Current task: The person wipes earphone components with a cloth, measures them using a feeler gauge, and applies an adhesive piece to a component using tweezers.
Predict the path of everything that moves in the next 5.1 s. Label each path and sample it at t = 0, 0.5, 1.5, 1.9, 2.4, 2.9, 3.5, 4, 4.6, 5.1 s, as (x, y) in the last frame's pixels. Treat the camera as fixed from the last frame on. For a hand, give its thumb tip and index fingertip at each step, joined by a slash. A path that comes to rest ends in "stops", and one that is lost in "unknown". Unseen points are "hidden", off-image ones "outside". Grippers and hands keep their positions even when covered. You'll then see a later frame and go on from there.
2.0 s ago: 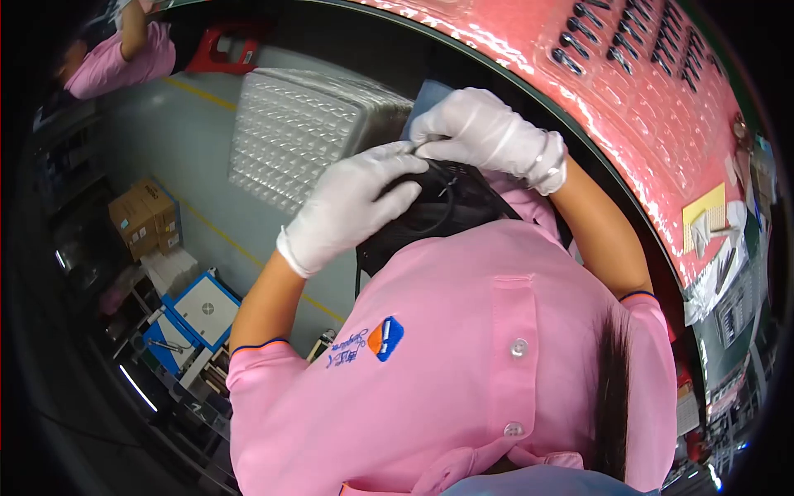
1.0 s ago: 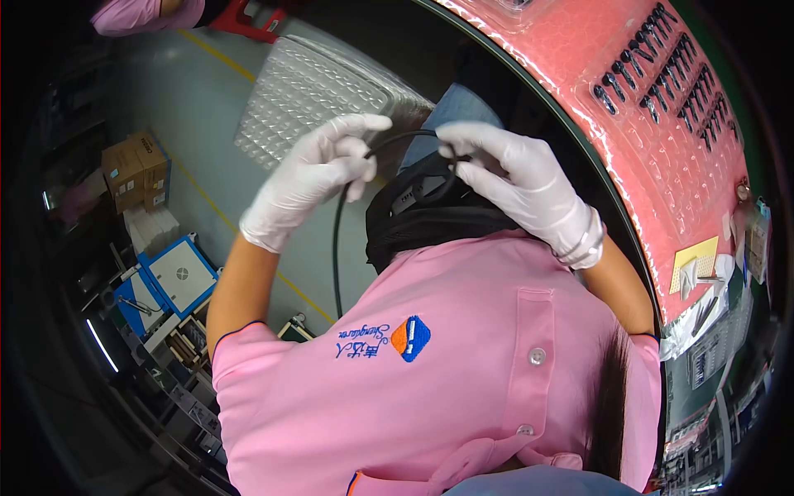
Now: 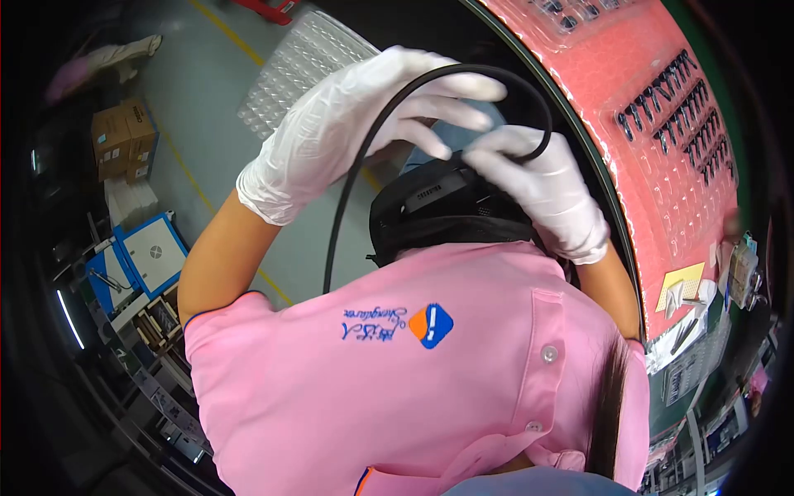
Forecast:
left hand: (416, 67)/(466, 86) (376, 271)/(370, 252) (373, 207)/(375, 200) (441, 167)/(443, 147) (432, 198)/(454, 149) (408, 162)/(434, 130) (484, 202)/(474, 204) (421, 209)/(432, 205) (365, 241)/(372, 247) (383, 224)/(389, 233)
right hand: (475, 162)/(474, 158) (508, 166)/(512, 169) (459, 217)/(448, 210) (442, 175)/(455, 154) (455, 177)/(458, 169) (552, 198)/(556, 188) (514, 242)/(516, 233) (376, 233)/(374, 221) (587, 260)/(582, 249) (596, 255)/(595, 242)

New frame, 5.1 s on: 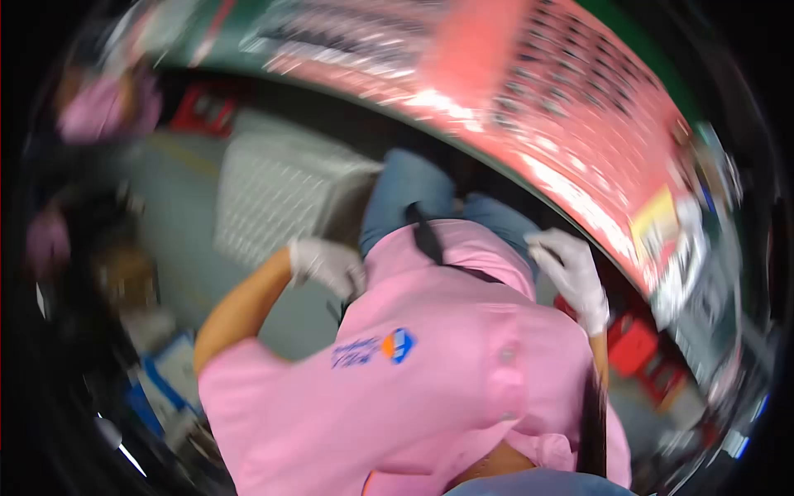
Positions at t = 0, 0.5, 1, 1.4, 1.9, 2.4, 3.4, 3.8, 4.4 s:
small white wiping cloth: (654, 243) (653, 239) (644, 247) (642, 240) (645, 215) (617, 231) (622, 241) (632, 221) (731, 222)
dark blue earbud: (654, 84) (654, 84) (654, 84) (654, 84) (654, 84) (657, 84) (603, 198) (620, 228) (640, 223)
left hand: (346, 301)/(356, 305) (480, 225)/(483, 217) (667, 253)/(699, 243) (623, 249)/(649, 238) (660, 128)/(657, 119) (655, 86)/(654, 76) (592, 208)/(610, 192) (609, 219)/(633, 218) (629, 216)/(653, 213)
right hand: (536, 250)/(532, 238) (661, 259)/(670, 252) (663, 269)/(671, 262) (660, 255)/(664, 239) (647, 224)/(651, 219) (636, 237)/(626, 231) (637, 244)/(630, 246) (650, 220)/(639, 221) (732, 239)/(732, 230)

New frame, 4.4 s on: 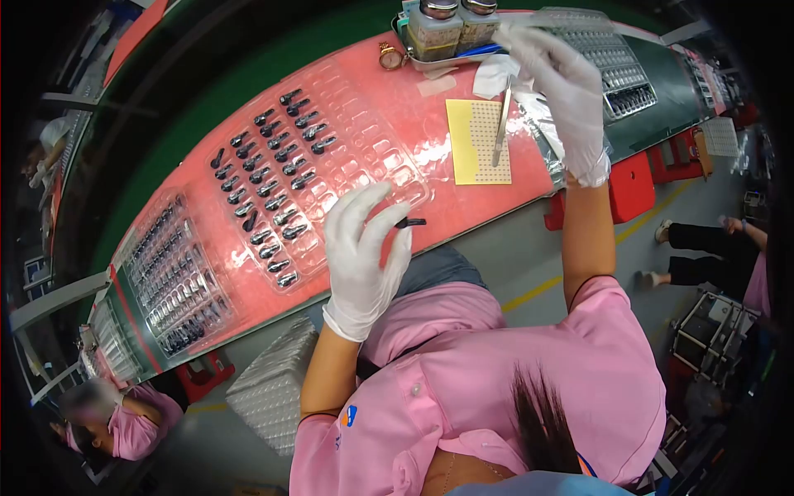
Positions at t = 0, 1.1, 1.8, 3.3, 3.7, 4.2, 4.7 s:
small white wiping cloth: (505, 36) (399, 218) (334, 289) (335, 287) (346, 297) (340, 292) (332, 274)
dark blue earbud: (408, 223) (332, 272) (325, 293) (322, 304) (329, 306) (327, 302) (319, 304)
left hand: (399, 227)/(401, 205) (330, 289)/(309, 265) (328, 311)/(306, 292) (324, 317)/(305, 314) (330, 317)/(312, 315) (332, 320)/(307, 303) (324, 322)/(301, 304)
right hand: (518, 52)/(510, 44) (404, 207)/(393, 203) (349, 285)/(332, 276) (344, 292)/(329, 283) (340, 308)/(329, 299) (346, 299)/(331, 290) (343, 273)/(330, 270)

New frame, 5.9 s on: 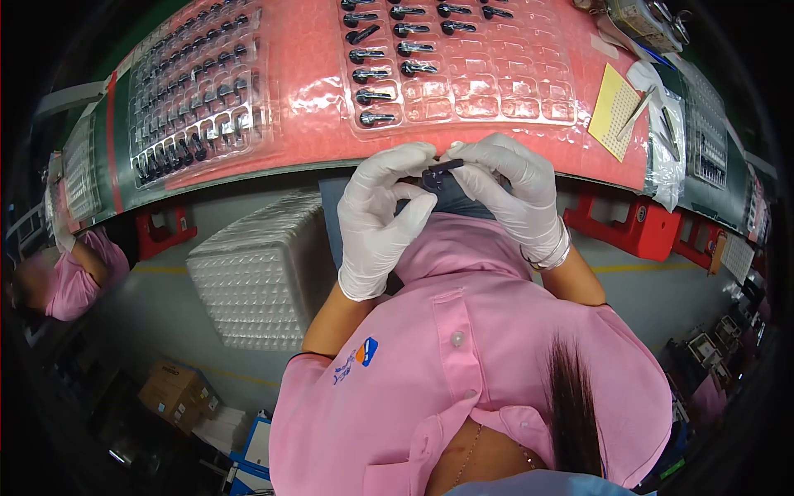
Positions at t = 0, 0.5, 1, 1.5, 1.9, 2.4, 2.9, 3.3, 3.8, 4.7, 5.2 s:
small white wiping cloth: (454, 151) (440, 158) (432, 157) (462, 146) (441, 168) (461, 159) (472, 162) (479, 160) (594, 73) stops
dark blue earbud: (438, 172) (423, 175) (415, 174) (414, 168) (416, 178) (418, 164) (437, 158) (450, 154) (462, 155) (488, 156) (489, 162)
left hand: (434, 196)/(410, 153) (426, 187)/(413, 153) (417, 189)/(403, 159) (408, 184)/(394, 154) (420, 192)/(402, 162) (403, 178)/(400, 151) (424, 172)/(419, 143) (437, 165)/(434, 138) (452, 164)/(446, 136) (493, 175)/(481, 135) (491, 177)/(483, 137)
right hand: (462, 174)/(454, 151) (459, 178)/(445, 157) (454, 180)/(439, 161) (476, 151)/(473, 138) (444, 176)/(435, 157) (450, 168)/(438, 151) (466, 171)/(459, 155) (480, 166)/(476, 149) (605, 83)/(615, 70) (678, 146)/(681, 139) (674, 150)/(677, 144)

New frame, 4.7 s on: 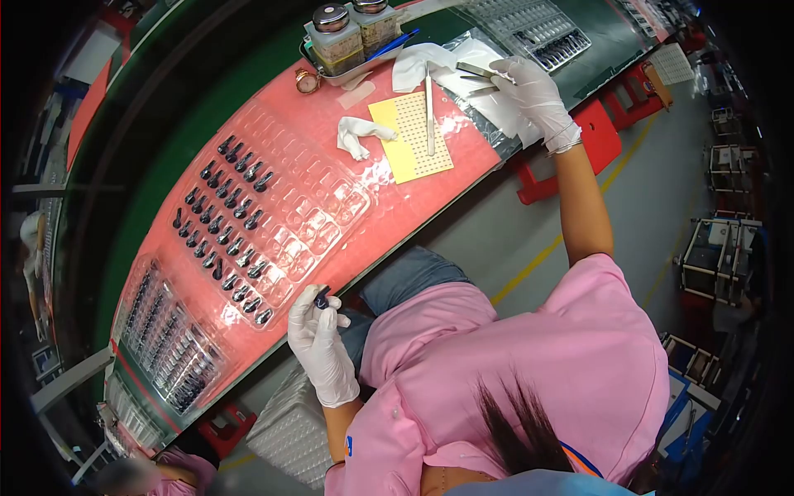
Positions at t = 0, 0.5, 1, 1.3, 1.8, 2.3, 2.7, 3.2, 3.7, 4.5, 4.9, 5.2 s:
dark blue earbud: (321, 298) (325, 301) (324, 307) (298, 335) (273, 366) (271, 372) (273, 374) (277, 371) (281, 369) (281, 369) (268, 376) (271, 375)
metal feeler gauge: (485, 76) (493, 74) (436, 99) (302, 211) (270, 280) (288, 306) (323, 356) (320, 353) (325, 349) (323, 355) (324, 351) (321, 363)
left hand: (331, 309)/(309, 287) (330, 312)/(311, 287) (327, 319)/(309, 294) (302, 347)/(285, 322) (278, 378)/(261, 357) (274, 383)/(261, 363) (281, 381)/(259, 367) unknown
right hand: (498, 78)/(496, 67) (497, 87)/(497, 76) (428, 115)/(414, 98) (295, 228)/(288, 215) (264, 300)/(257, 282) (292, 346)/(269, 321) (311, 348)/(278, 359) (311, 346)/(277, 355) (317, 345)/(282, 351) (318, 341)/(282, 353) (316, 344)/(277, 352) (312, 354)/(277, 364)

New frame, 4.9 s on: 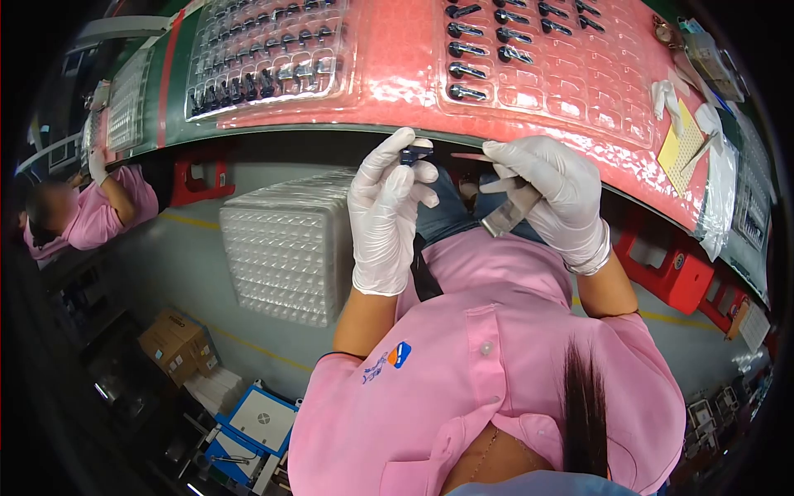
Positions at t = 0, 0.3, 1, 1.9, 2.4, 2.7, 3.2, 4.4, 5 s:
dark blue earbud: (413, 154) (419, 157) (427, 162) (446, 165) (448, 164) (439, 162) (433, 154) (472, 134) outside
metal feeler gauge: (510, 198) (496, 206) (495, 197) (514, 198) (519, 192) (520, 187) (533, 197) (540, 188) hidden
left hand: (408, 172)/(402, 132) (418, 175)/(408, 134) (428, 182)/(416, 142) (446, 182)/(433, 140) (433, 177)/(440, 143) (437, 180)/(429, 142) (435, 174)/(422, 136) (471, 160)/(461, 115) unknown
right hand: (511, 182)/(489, 144) (498, 188)/(475, 155) (503, 182)/(481, 147) (516, 189)/(501, 150) (507, 187)/(493, 152) (512, 181)/(495, 147) (540, 176)/(513, 141) (542, 168)/(523, 132) unknown

